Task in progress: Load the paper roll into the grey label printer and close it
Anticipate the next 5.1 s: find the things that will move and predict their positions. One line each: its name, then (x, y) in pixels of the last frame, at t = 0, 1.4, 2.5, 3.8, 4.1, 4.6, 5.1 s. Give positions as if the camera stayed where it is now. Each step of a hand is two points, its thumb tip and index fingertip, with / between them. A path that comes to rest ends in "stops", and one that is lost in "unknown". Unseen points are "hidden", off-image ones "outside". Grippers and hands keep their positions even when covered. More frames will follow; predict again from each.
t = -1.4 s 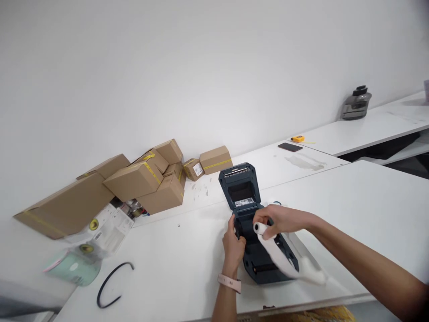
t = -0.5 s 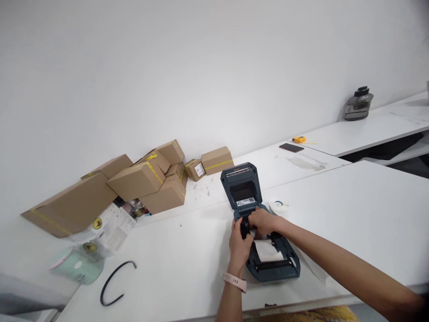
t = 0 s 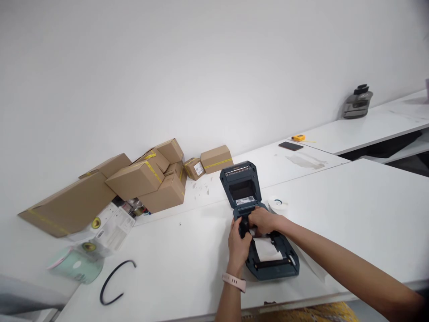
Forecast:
grey label printer: (255, 224) (258, 228) (260, 235) (260, 235) (260, 234) (259, 229) (256, 226)
left hand: (248, 236)/(243, 218) (272, 285)/(282, 286) (262, 274)/(262, 261) (252, 281)/(271, 303) (236, 270)/(248, 278) (232, 239)/(230, 227) (246, 220)/(234, 210)
right hand: (257, 236)/(256, 230) (259, 183)/(247, 183) (295, 270)/(275, 252) (276, 256)/(263, 242) (278, 255)/(265, 242) (284, 229)/(279, 204) (248, 171)/(248, 160)

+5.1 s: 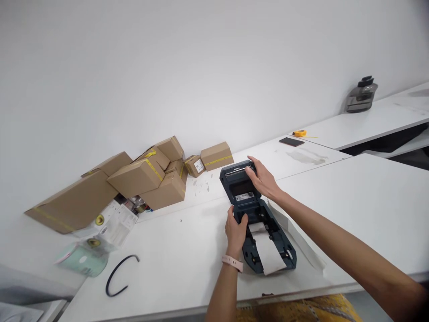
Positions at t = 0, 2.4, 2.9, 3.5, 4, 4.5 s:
large white paper roll: hidden (278, 201) (280, 194) (251, 221) (251, 222) (254, 220)
right hand: (247, 167)/(248, 156) (284, 208)/(275, 190) (275, 203)/(265, 188) (257, 233)/(243, 215) (253, 233)/(242, 216) (244, 155)/(238, 156)

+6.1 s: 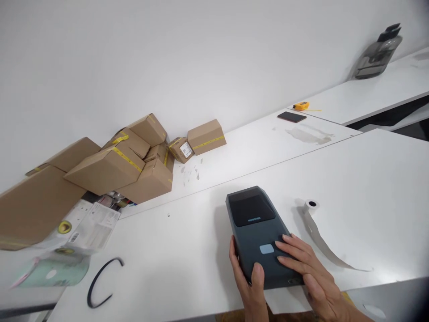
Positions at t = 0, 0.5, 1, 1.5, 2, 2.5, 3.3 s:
left hand: (252, 260)/(233, 239) (254, 288)/(242, 273) unknown
right hand: (303, 275)/(277, 259) (305, 281)/(281, 255) (304, 282)/(280, 261) (281, 270)/(265, 254) (296, 267)/(280, 247) (310, 267)/(289, 236) (249, 169)/(252, 142)

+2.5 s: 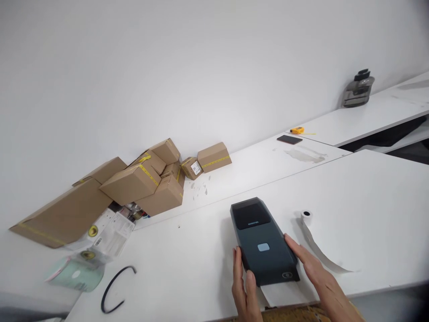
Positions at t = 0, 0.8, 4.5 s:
grey label printer: (260, 240) (255, 228) (256, 226)
small white paper roll: (306, 217) (306, 217) (256, 228)
left hand: (245, 270)/(236, 249) (233, 219)/(228, 213) (248, 239)/(238, 215)
right hand: (300, 261)/(285, 239) (245, 179)/(248, 160) (254, 232)/(257, 231)

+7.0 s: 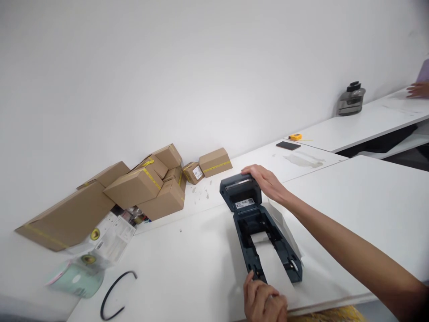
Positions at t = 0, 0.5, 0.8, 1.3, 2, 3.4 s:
grey label printer: (258, 231) (261, 240) (261, 240) (260, 239) (260, 242) (255, 228)
right hand: (251, 171)/(242, 178) (286, 273)/(267, 253) (291, 276)/(270, 254) (294, 276)/(274, 253) (283, 269)/(268, 252) (252, 194)/(246, 184)

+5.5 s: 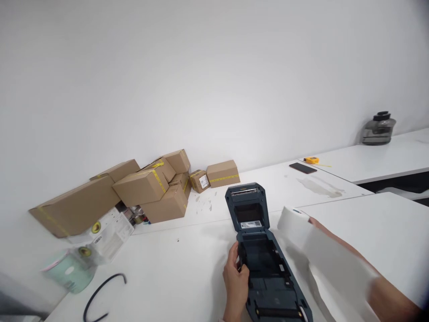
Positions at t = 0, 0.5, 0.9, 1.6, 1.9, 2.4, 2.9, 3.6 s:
grey label printer: (261, 255) (256, 253) (260, 254) (261, 254) (266, 260) (264, 268) stops
left hand: (247, 266)/(237, 240) (247, 268)/(236, 240) (245, 268)/(237, 241) (258, 309)/(277, 300) outside/(283, 321) outside outside/(258, 304) outside

